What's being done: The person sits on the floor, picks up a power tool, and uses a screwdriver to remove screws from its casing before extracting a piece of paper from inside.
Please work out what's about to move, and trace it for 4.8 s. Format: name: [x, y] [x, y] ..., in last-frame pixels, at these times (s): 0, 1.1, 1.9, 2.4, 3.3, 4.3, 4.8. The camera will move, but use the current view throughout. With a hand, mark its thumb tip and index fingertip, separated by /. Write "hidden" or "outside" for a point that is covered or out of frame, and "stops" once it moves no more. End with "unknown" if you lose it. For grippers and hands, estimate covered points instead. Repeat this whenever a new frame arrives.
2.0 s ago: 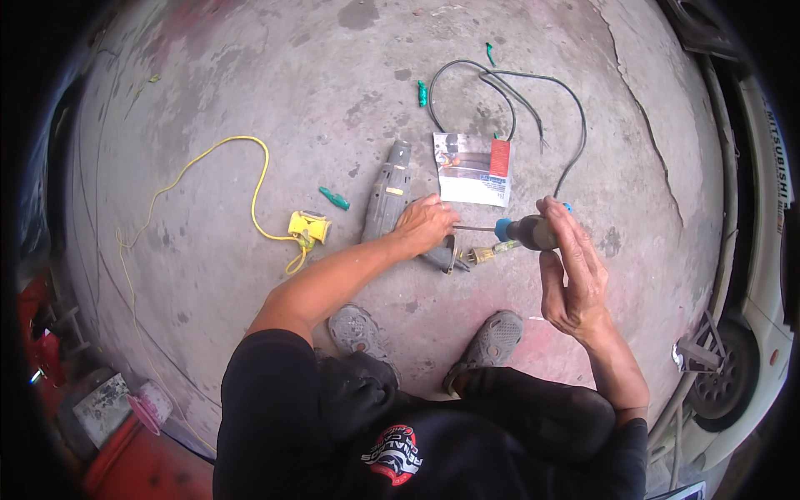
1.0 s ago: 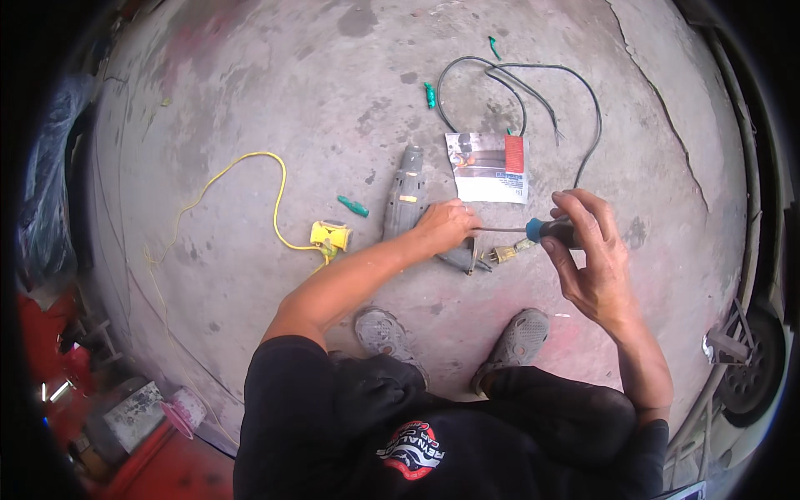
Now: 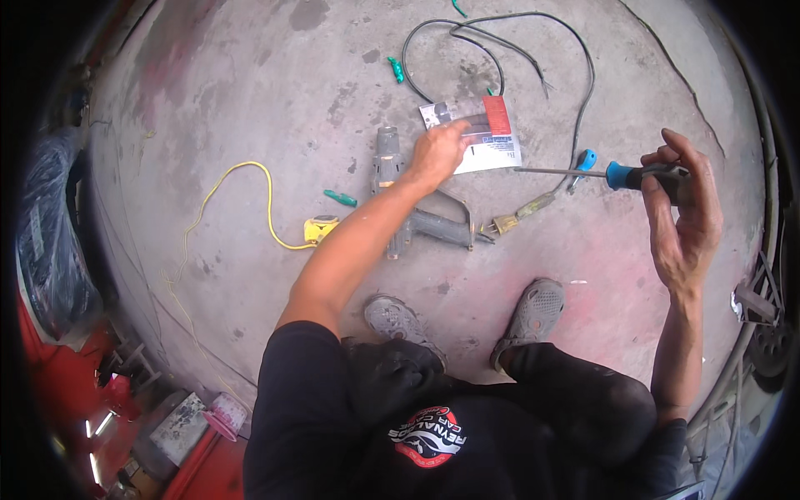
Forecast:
gray heat gun: [390, 187] [376, 200] [378, 198] [399, 204] [406, 208] stops
long blue and black screwdriver: [618, 176] [528, 231] [526, 219] [522, 241] [517, 234] [528, 231] [535, 230]
left hand: [473, 140]/[468, 132] [453, 220]/[454, 188] [453, 218]/[454, 187] [457, 215]/[467, 189] stops
right hand: [649, 176]/[661, 131] [540, 228]/[562, 218] [545, 229]/[573, 212] [530, 255]/[539, 258] [536, 263]/[525, 223] [559, 261]/[527, 220] [545, 256]/[535, 215]

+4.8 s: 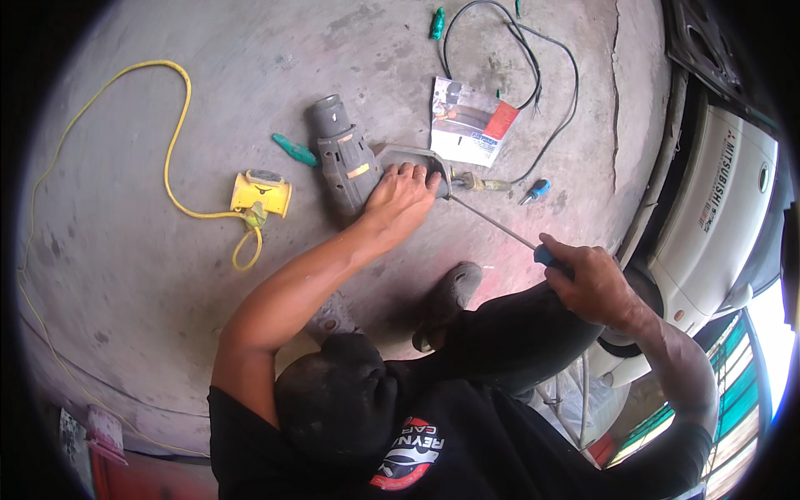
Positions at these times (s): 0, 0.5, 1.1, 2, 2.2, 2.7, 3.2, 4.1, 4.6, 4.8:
gray heat gun: [354, 177] [359, 179] [341, 175] [326, 160] [324, 156] [330, 153] [338, 156] stops
long blue and black screwdriver: [542, 254] [534, 257] [537, 257] [544, 268] [551, 281] [549, 265] [539, 269] [552, 272] [543, 272] [545, 263]
left hand: [416, 195]/[431, 175] [475, 214]/[486, 204] [459, 211]/[459, 207] [447, 202]/[449, 196] [445, 200]/[448, 195] [441, 195]/[443, 190] stops
right hand: [554, 278]/[541, 240] [545, 275]/[542, 239] [557, 282]/[578, 279] [551, 296]/[563, 280] [546, 311]/[563, 290] [559, 291]/[588, 264] [568, 302]/[560, 283] [564, 290]/[589, 263] [552, 299]/[567, 281] [557, 288]/[570, 267]

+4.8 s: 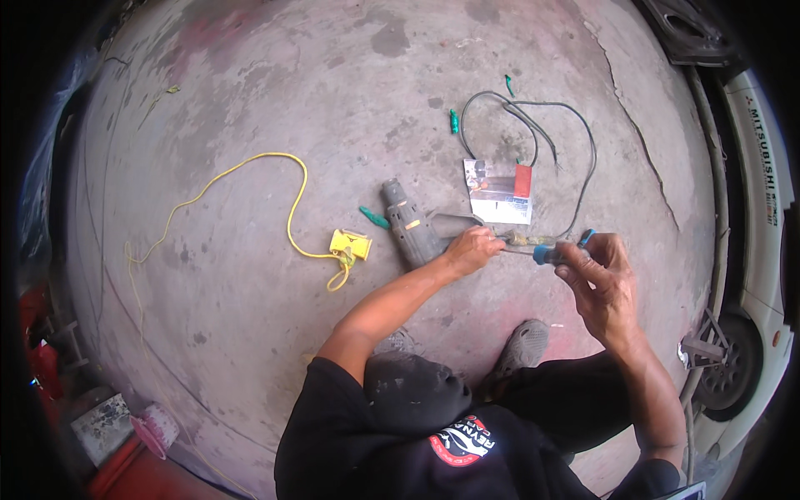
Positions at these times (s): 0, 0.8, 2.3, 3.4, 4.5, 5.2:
long blue and black screwdriver: [541, 254] [535, 253] [538, 255] [562, 252] [546, 252] [589, 241]
right hand: [565, 278]/[564, 251] [567, 284]/[556, 243] [563, 263]/[558, 243] [593, 274]/[586, 218] [574, 280]/[555, 253] [622, 260]/[618, 240]

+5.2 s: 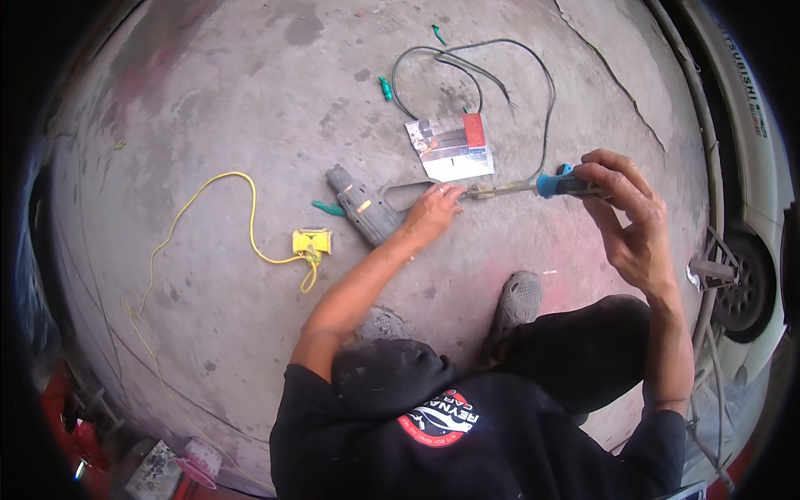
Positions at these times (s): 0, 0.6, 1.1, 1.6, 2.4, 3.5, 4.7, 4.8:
long blue and black screwdriver: [546, 185] [542, 200] [515, 198] [514, 196] [516, 195] [507, 198] [533, 199] [534, 198]
left hand: [458, 208]/[460, 197] [455, 207]/[454, 204] [455, 214]/[463, 202] [457, 214]/[463, 205] [456, 215]/[462, 205] [457, 210]/[459, 204] [452, 213]/[452, 213] [452, 212]/[451, 212]
right hand: [593, 199]/[581, 177] [579, 213]/[568, 191] [550, 213]/[538, 192] [550, 208]/[540, 185] [546, 198]/[555, 170] [555, 224]/[537, 213] [572, 218]/[564, 197] [572, 218]/[565, 197]

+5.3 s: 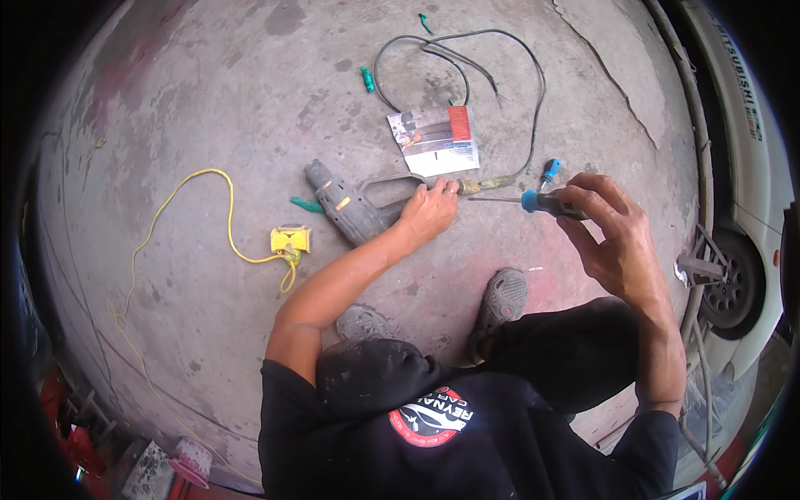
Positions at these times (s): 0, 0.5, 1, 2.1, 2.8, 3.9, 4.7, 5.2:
gray heat gun: [348, 210] [347, 209] [347, 209] [359, 222] [352, 208] [359, 217] stops
long blue and black screwdriver: [530, 200] [530, 201] [532, 201] [524, 201] [496, 169] [443, 206] [421, 205] [420, 210]
left hand: [444, 209]/[441, 205] [442, 202]/[442, 192] [438, 208]/[444, 203] [369, 166]/[366, 161] [377, 216]/[312, 197] [379, 226]/[338, 191] stops
right hand: [568, 221]/[564, 199] [569, 217]/[564, 198] [571, 219]/[567, 196] [559, 219]/[566, 182] [542, 184]/[546, 149] [467, 226]/[471, 181] [439, 222]/[444, 172] [431, 227]/[460, 208]

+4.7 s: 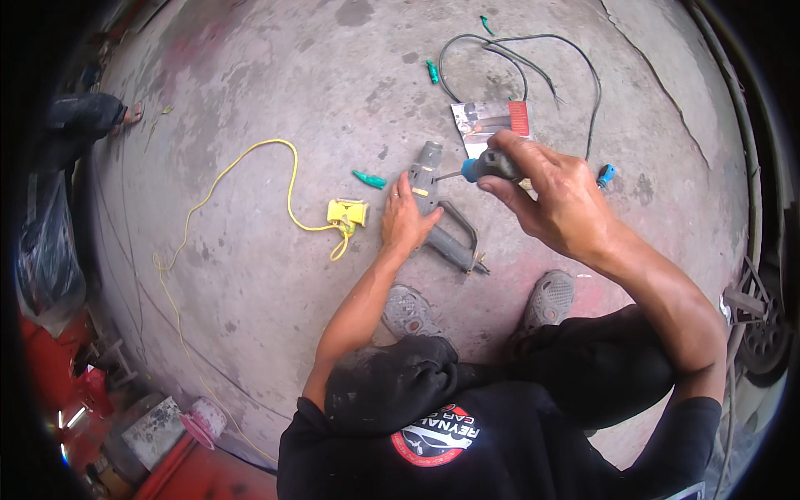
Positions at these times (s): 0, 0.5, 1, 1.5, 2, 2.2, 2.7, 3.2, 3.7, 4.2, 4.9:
gray heat gun: [420, 199] [420, 199] [419, 192] [424, 196] [426, 198] [425, 199] [426, 202] [439, 204] [443, 203] [441, 212] [429, 209]
long blue and black screwdriver: [471, 170] [471, 176] [427, 189] [467, 180] [459, 181] [464, 174] [490, 172] [477, 179] [492, 176] [474, 171] [460, 182]
left hand: [439, 211]/[401, 173] [438, 213]/[401, 174] [427, 216]/[401, 174] [439, 211]/[406, 171] [440, 212]/[408, 172] [440, 212]/[407, 173] [439, 227]/[399, 196] [448, 225]/[413, 191] [455, 221]/[419, 186] [458, 191]/[459, 176] [447, 184]/[446, 176]
right hand: [487, 189]/[495, 142] [480, 194]/[509, 178] [463, 226]/[441, 205] [478, 188]/[517, 187] [487, 198]/[485, 189] [494, 187]/[486, 180] [501, 169]/[504, 162] [475, 184]/[490, 183] [517, 197]/[486, 182] [504, 181]/[496, 170] [461, 192]/[477, 169]

